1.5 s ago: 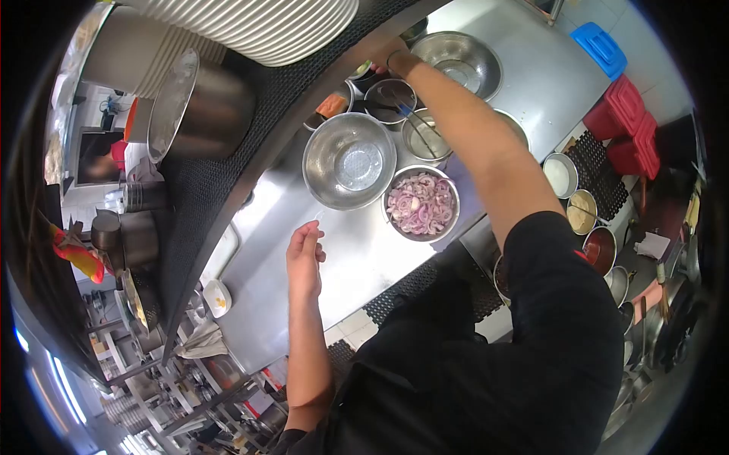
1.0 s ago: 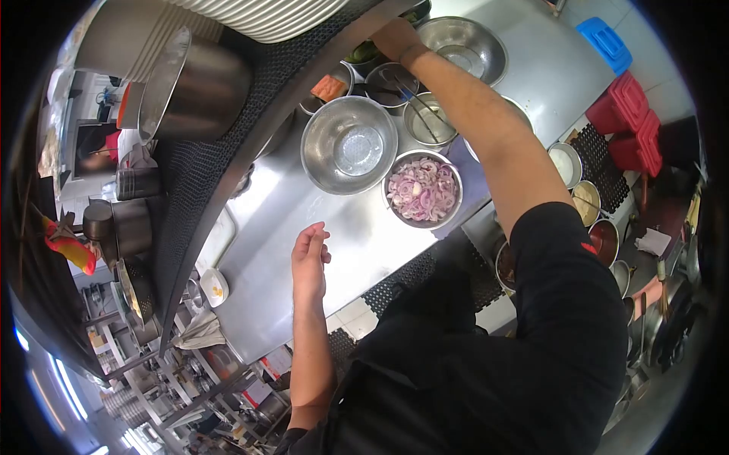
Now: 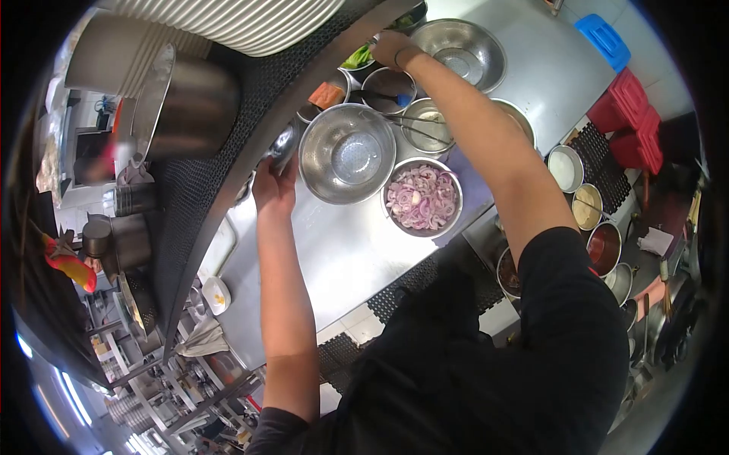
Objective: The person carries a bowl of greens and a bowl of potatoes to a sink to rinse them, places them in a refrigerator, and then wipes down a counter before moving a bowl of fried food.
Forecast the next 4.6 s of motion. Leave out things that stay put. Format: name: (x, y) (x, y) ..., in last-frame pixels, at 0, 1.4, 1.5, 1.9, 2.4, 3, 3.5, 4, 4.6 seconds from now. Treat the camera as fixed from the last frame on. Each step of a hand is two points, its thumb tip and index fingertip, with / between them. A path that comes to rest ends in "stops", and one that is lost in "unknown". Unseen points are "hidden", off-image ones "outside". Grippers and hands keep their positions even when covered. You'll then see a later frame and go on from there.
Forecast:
steel cup of leafy greens: (360, 59) (344, 85) (334, 105) (311, 274) (283, 360) (271, 390) (252, 383) (225, 355) (196, 317)
small empty steel bowl: (280, 148) (285, 201) (285, 201) (285, 201) (285, 201) (285, 201) hidden hidden hidden
left hand: (268, 156)/(276, 148) (275, 248)/(289, 244) (275, 263)/(286, 258) (291, 345)/(294, 336) (311, 403)/(314, 398) (381, 401)/(386, 400) (321, 412)/(326, 410) (264, 407)/(267, 406) (254, 395)/(257, 395)
right hand: (369, 50)/(374, 49) (348, 55)/(357, 64) (349, 82)/(362, 88) (323, 278)/(333, 276) (285, 364)/(290, 361) (264, 391)/(267, 389) (247, 384)/(250, 382) (223, 358)/(227, 357) (194, 319)/(197, 319)

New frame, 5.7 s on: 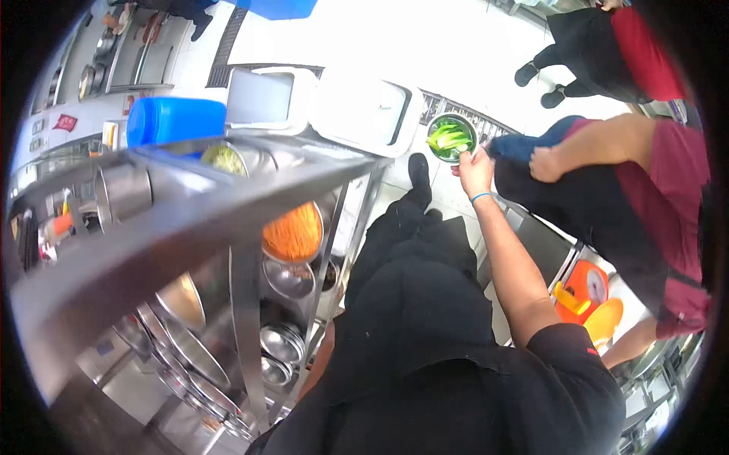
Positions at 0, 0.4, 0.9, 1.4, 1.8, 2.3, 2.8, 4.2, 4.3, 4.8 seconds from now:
steel cup of leafy greens: (451, 138) (458, 66) outside outside outside outside (203, 0) outside outside outside
steel cup of potato chunks: hidden hidden (115, 198) (115, 198) (110, 199) (81, 185) (103, 78) (125, 13) (128, 9) outside
left hand: (346, 313)/(351, 309) (352, 270)/(359, 266) (377, 113)/(380, 118) (115, 145)/(103, 182) (106, 165)/(112, 185) (69, 164)/(79, 174) (106, 54)/(102, 58) (124, 13)/(120, 16) (126, 10)/(123, 12) outside
right hand: (465, 153)/(464, 157) (472, 74)/(476, 79) outside outside outside outside outside outside outside outside

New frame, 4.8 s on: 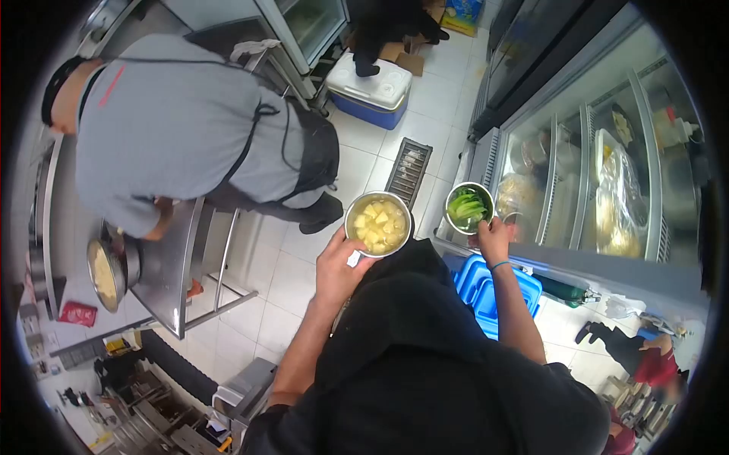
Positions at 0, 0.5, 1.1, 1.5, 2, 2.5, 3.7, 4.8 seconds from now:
steel cup of leafy greens: (468, 208) (466, 168) (384, 226) (309, 291) (257, 328) (223, 324) (205, 364) (143, 352)
steel cup of potato chunks: (378, 224) (385, 155) (299, 328) (283, 399) (261, 412) (221, 405) (207, 422) (155, 402)
left hand: (374, 256)/(363, 245) (382, 192)/(372, 180) (320, 348)/(305, 346) (306, 407)/(297, 409) (280, 417)/(276, 422) (233, 410)/(230, 415) (219, 428)/(217, 430) (158, 405)/(157, 408)
right hand: (483, 221)/(479, 224) (478, 175)/(477, 177) (402, 230)/(405, 229) (321, 288)/(324, 285) (259, 322)/(260, 321) (223, 317)/(226, 317) (206, 364)/(212, 363) (140, 350)/(143, 349)

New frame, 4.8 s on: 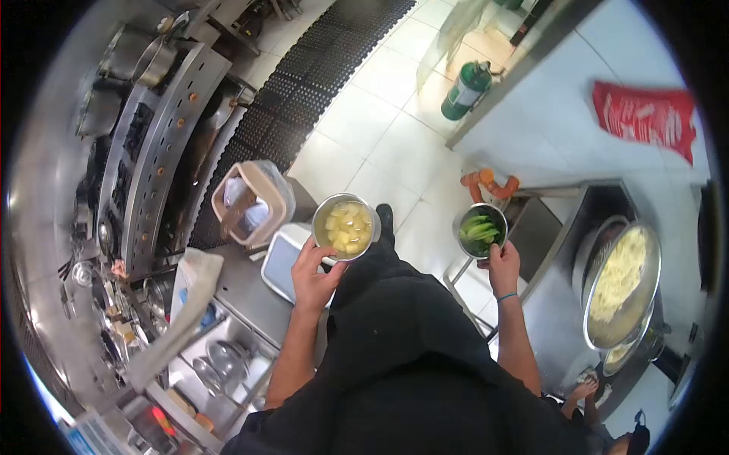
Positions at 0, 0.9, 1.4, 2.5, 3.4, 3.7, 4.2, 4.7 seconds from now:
steel cup of leafy greens: (482, 230) outside outside outside hidden hidden hidden hidden
steel cup of potato chunks: (345, 226) outside outside hidden hidden hidden hidden hidden
left hand: (345, 260)/(335, 250) outside outside unknown
right hand: (495, 243)/(491, 245) outside outside outside unknown

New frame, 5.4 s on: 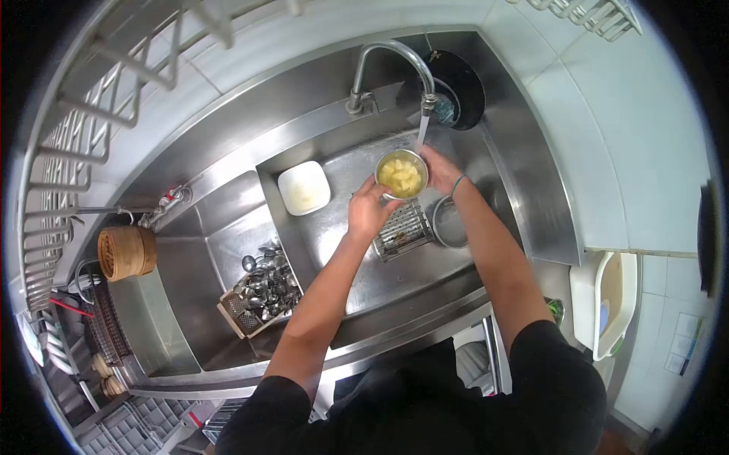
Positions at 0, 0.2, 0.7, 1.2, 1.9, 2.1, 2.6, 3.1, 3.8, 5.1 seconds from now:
steel cup of potato chunks: (401, 175) (414, 165) (427, 176) (424, 167) (374, 164) (375, 167) (390, 149) (417, 160) (422, 164) (433, 162)
left hand: (398, 201)/(387, 191) (413, 190)/(405, 178) (431, 165)/(426, 151) (416, 152)/(416, 152) (401, 165)/(377, 150) (395, 169)/(378, 152) (400, 135)/(386, 134) (401, 147)/(405, 151) (409, 154)/(411, 155) (424, 149)/(424, 149)
right hand: (417, 145)/(406, 153) (422, 151)/(418, 157) (431, 159)/(428, 164) (410, 181)/(423, 155) (352, 182)/(358, 163) (343, 187)/(352, 163) (374, 158)/(383, 140) (406, 170)/(406, 159) (427, 163)/(427, 149) (422, 157)/(426, 151)

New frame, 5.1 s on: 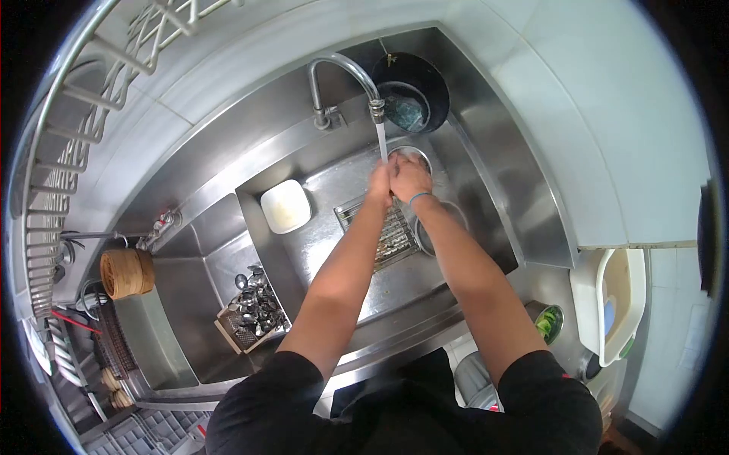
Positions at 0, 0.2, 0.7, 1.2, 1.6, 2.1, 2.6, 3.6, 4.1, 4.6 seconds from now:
steel cup of potato chunks: (407, 169) (389, 174) (355, 171) (360, 164) (379, 164) (383, 178) (389, 179) (345, 181) (375, 169) (377, 175)
left hand: (395, 157)/(397, 157) (382, 160)/(380, 157) (371, 173)/(360, 150) (375, 170)/(371, 149) (359, 152)/(372, 156) (367, 177)/(370, 171) (372, 166)/(378, 168) (373, 181)/(363, 163) (361, 163)/(364, 165) (361, 174)/(368, 174)
right hand: (392, 166)/(398, 159) (379, 169)/(382, 165) (362, 167)/(347, 156) (362, 163)/(348, 156) (374, 155)/(373, 150) (406, 154)/(401, 148) (375, 207)/(387, 166) (333, 197)/(337, 173) (380, 170)/(381, 164) (392, 158)/(389, 160)

